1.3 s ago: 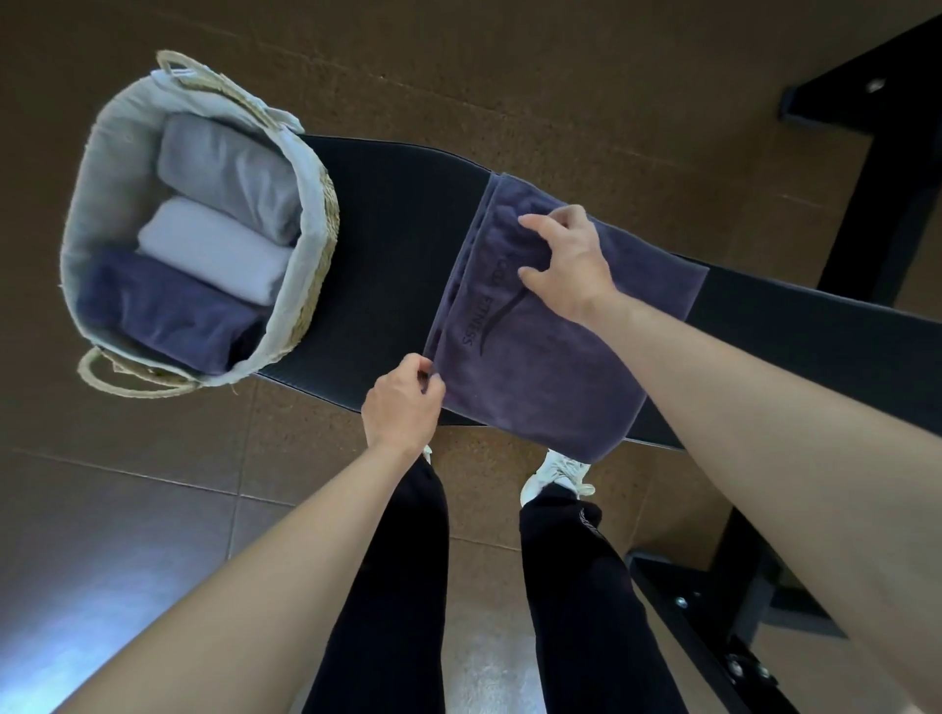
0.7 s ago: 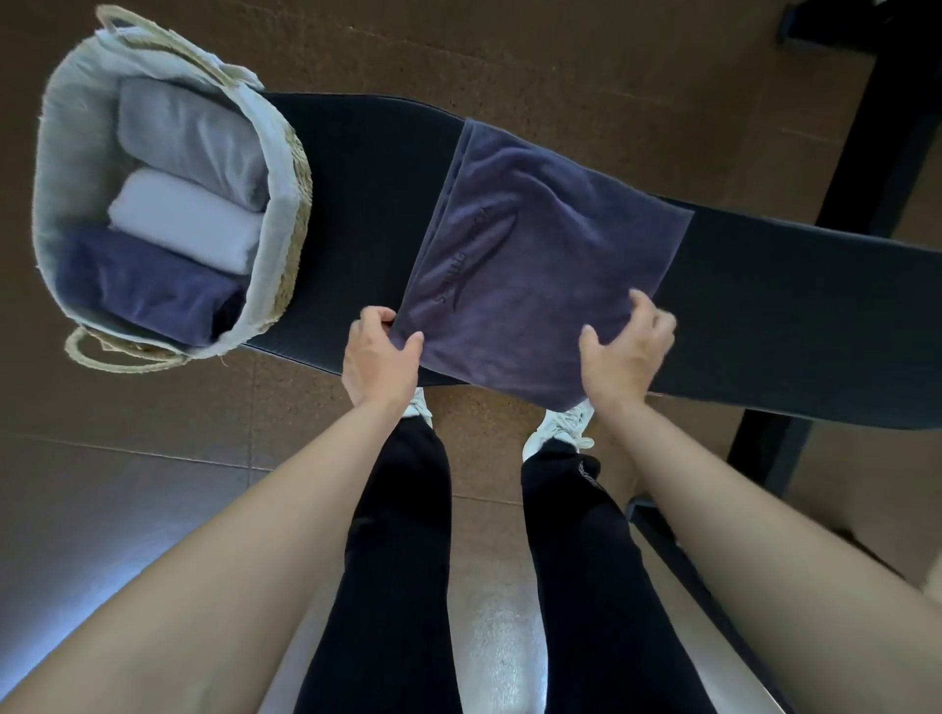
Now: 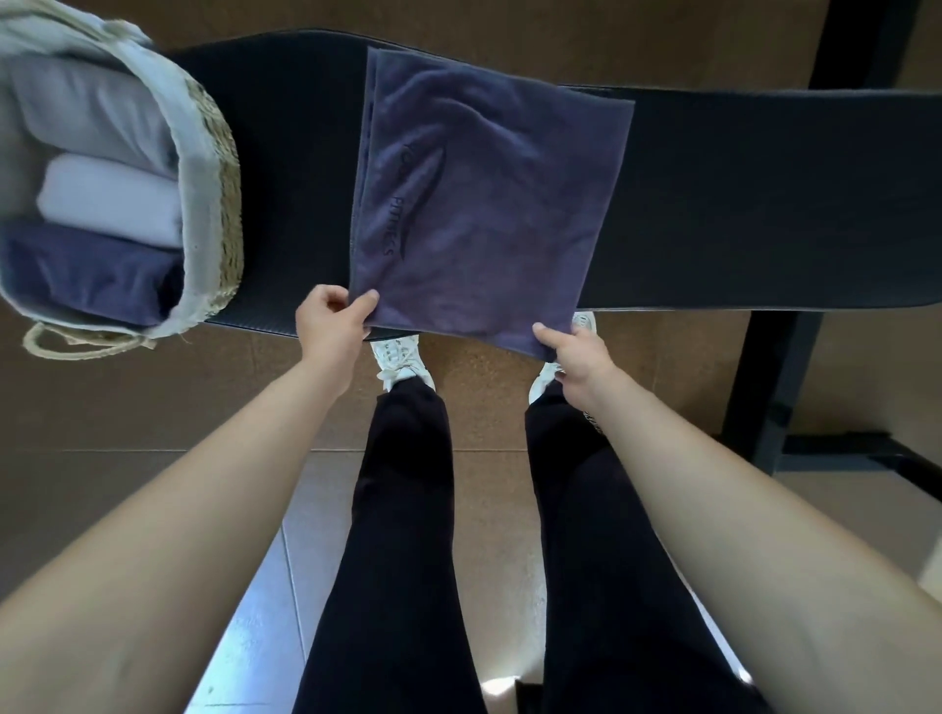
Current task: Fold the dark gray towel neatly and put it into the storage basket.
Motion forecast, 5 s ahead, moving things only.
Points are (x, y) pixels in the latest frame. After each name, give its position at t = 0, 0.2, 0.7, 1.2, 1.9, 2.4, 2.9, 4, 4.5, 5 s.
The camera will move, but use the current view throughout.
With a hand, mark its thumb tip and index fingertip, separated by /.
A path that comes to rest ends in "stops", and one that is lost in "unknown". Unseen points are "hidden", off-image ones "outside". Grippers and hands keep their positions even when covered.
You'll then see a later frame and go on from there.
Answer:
dark purple-gray towel: (483, 203) (484, 211) (490, 226) (492, 205) (491, 186) (499, 189) (511, 189) (442, 209) (446, 211) (443, 202)
left hand: (371, 293)/(356, 302) (354, 304)/(337, 306) (366, 370)/(394, 328) (366, 228)/(382, 243) (357, 129)/(346, 121) (484, 226)/(486, 144) (525, 244)/(495, 150) (374, 188)/(359, 187) (457, 269)/(425, 163) (459, 262)/(408, 150)
right hand: (534, 329)/(536, 322) (557, 334)/(557, 334) (616, 322)/(605, 290) (610, 214)/(603, 228) (625, 137)/(628, 139) (581, 190)/(595, 196) (548, 191)/(563, 155) (490, 269)/(469, 194) (479, 266)/(441, 141) (482, 238)/(509, 144)

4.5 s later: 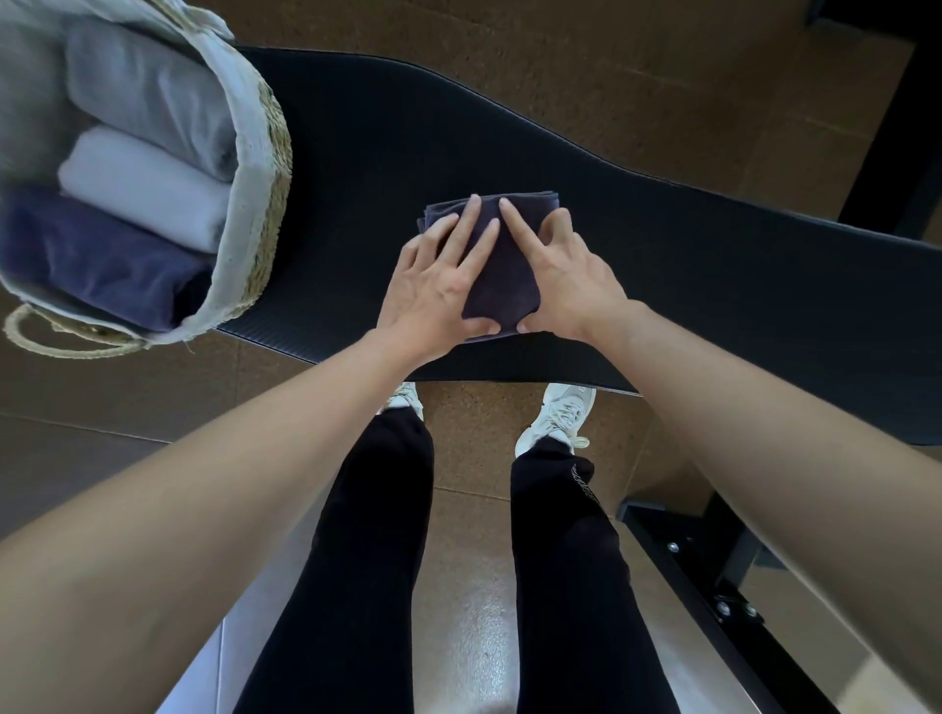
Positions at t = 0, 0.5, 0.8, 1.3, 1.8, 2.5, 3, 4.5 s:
dark purple-gray towel: (497, 268) (498, 259) (488, 260) (447, 274) (458, 282) (312, 307) (67, 161) (140, 177)
left hand: (494, 326)/(487, 217) (499, 322)/(473, 200) (498, 319)/(450, 198) (432, 286)/(430, 213) (446, 265)/(447, 188) (270, 302)/(258, 253) (4, 135)/outside (181, 274)/(106, 126)
right hand: (517, 328)/(510, 200) (527, 301)/(574, 216) (509, 312)/(524, 252) (437, 335)/(458, 250) (456, 329)/(492, 271) (359, 352)/(351, 283) (137, 215)/(99, 140) (187, 288)/(191, 200)

